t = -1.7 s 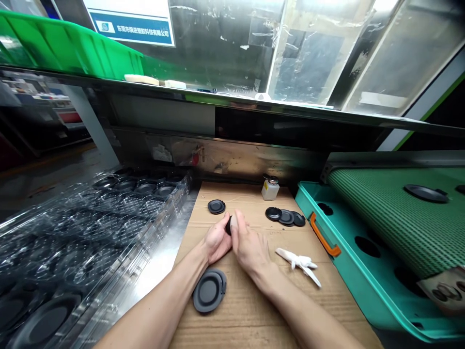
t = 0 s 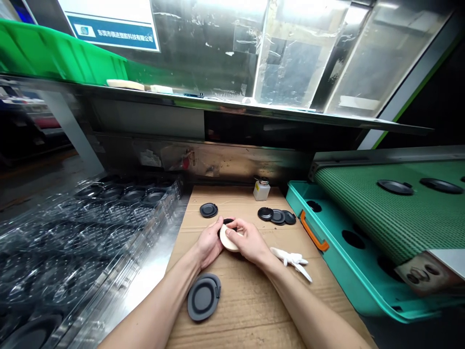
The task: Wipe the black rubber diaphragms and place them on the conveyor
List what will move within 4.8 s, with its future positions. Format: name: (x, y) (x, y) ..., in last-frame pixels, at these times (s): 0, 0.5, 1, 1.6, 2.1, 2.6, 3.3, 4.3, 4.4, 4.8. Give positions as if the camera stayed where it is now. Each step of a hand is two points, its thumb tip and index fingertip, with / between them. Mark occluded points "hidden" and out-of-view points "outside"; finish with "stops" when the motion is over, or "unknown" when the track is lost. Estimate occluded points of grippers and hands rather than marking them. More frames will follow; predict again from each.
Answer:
cream half-round sponge: (228, 238) (239, 236) (236, 225) (236, 218) (237, 221) (245, 222) (284, 242) stops
white cloth glove: (292, 260) (292, 260) (292, 260) (292, 260) (292, 260) (292, 260) (269, 260) (232, 227) (226, 229) (230, 228)
right hand: (229, 232)/(227, 231) (234, 232)/(230, 230) (237, 226)/(233, 220) (237, 225)/(235, 216) (235, 225)/(234, 215) (249, 218)/(247, 212) (269, 259)/(266, 256) (233, 232)/(229, 233) (232, 230)/(226, 228) (237, 230)/(233, 229)

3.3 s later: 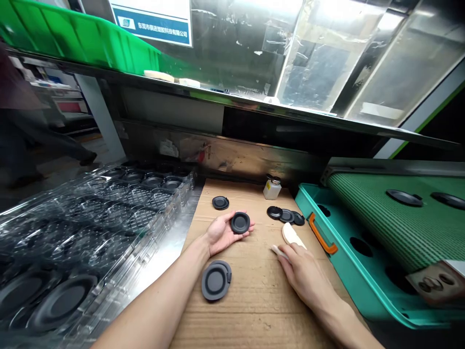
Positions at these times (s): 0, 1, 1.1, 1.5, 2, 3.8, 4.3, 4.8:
cream half-round sponge: (292, 237) (292, 237) (292, 237) (292, 237) (292, 237) hidden hidden (233, 221)
white cloth glove: (280, 252) (248, 217) (243, 218) (246, 218) (240, 224) hidden hidden (285, 249)
right hand: (279, 252)/(275, 249) (245, 223)/(241, 223) (244, 220)/(239, 219) (249, 222)/(245, 220) (242, 228)/(240, 226) unknown

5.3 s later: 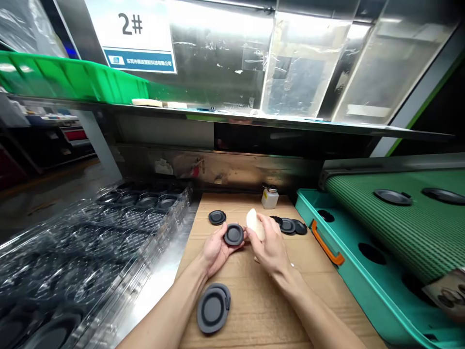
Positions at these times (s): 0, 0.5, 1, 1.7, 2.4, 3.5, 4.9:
black rubber diaphragm: (233, 235) (237, 231) (233, 235) (230, 232) (241, 235) (233, 239) (242, 261)
cream half-round sponge: (254, 224) (241, 243) (249, 238) (260, 227) (261, 236) (259, 240) (265, 233)
left hand: (229, 224)/(239, 225) (233, 225)/(240, 222) (231, 225)/(239, 225) (224, 222)/(237, 223) (254, 247)/(236, 208) (225, 223)/(243, 229) (248, 232)/(252, 263)
right hand: (251, 231)/(253, 216) (238, 252)/(236, 235) (243, 248)/(238, 234) (260, 230)/(258, 217) (259, 237)/(260, 228) (263, 231)/(265, 230) (248, 250)/(249, 255)

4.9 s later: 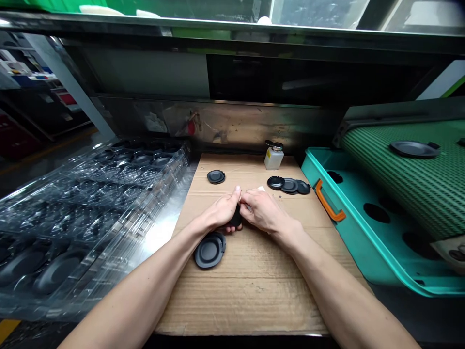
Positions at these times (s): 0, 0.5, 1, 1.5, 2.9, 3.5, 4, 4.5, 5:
black rubber diaphragm: (235, 215) (236, 213) (227, 200) (212, 176) stops
black rubber diaphragm: (414, 149) (414, 149) (414, 149) (414, 149) hidden (234, 190) (228, 196) (228, 196) (237, 194)
cream half-round sponge: (261, 190) (262, 194) (263, 197) (263, 200) hidden (261, 183) (234, 190) (234, 190) (252, 185)
white cloth glove: hidden (269, 227) (263, 218) hidden (310, 226) stops
left hand: (242, 189)/(246, 218) (240, 187)/(246, 214) (219, 177)/(239, 200) (219, 180)/(217, 176) unknown
right hand: (243, 206)/(243, 211) (247, 203)/(246, 209) (249, 196)/(247, 200) (268, 196)/(271, 196) (256, 201)/(257, 189) (255, 188)/(258, 176) (236, 195)/(234, 184) (237, 196)/(235, 185) (250, 190)/(255, 173)

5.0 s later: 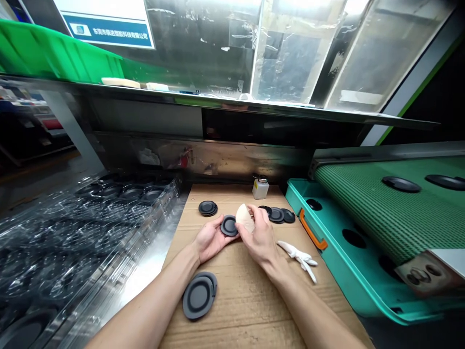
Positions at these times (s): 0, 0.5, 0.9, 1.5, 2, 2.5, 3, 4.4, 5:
black rubber diaphragm: (230, 226) (231, 227) (231, 226) (228, 229) (234, 227) (230, 230) (229, 223) (215, 310) (216, 298)
cream half-round sponge: (244, 218) (238, 218) (240, 232) (232, 230) (243, 214) (233, 224) (253, 221) (253, 226) (249, 224)
left hand: (226, 217)/(236, 217) (229, 218)/(237, 215) (228, 217)/(237, 216) (230, 218)/(237, 219) (230, 218)/(237, 220) (228, 218)/(235, 218) (221, 214)/(231, 214) (213, 291)/(212, 281) (209, 305)/(217, 270)
right hand: (242, 223)/(246, 206) (234, 223)/(236, 215) (239, 227)/(238, 225) (237, 223)/(233, 221) (241, 218)/(242, 219) (238, 221)/(241, 222) (254, 216)/(255, 216) (256, 223)/(258, 226) (253, 223)/(254, 225)

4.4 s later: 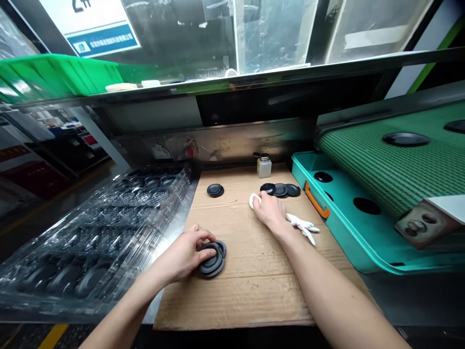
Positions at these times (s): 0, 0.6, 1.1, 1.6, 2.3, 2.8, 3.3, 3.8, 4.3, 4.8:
black rubber diaphragm: (211, 258) (212, 252) hidden hidden (191, 256) stops
black rubber diaphragm: (405, 140) (405, 140) (405, 140) (384, 128) (219, 201) (229, 202) (230, 205) (232, 203) (233, 203) (235, 200)
cream half-round sponge: (254, 201) (250, 199) (241, 206) (238, 204) (232, 200) (235, 200) (232, 203) (236, 199) (237, 200) (241, 193)
left hand: (216, 249)/(216, 244) (215, 260)/(221, 236) (307, 168)/(307, 160) (406, 126)/(399, 118) (221, 193)/(224, 193) (227, 192)/(236, 192) (230, 193)/(241, 191) stops
right hand: (257, 198)/(260, 201) (253, 197)/(256, 200) (243, 204)/(244, 202) unknown

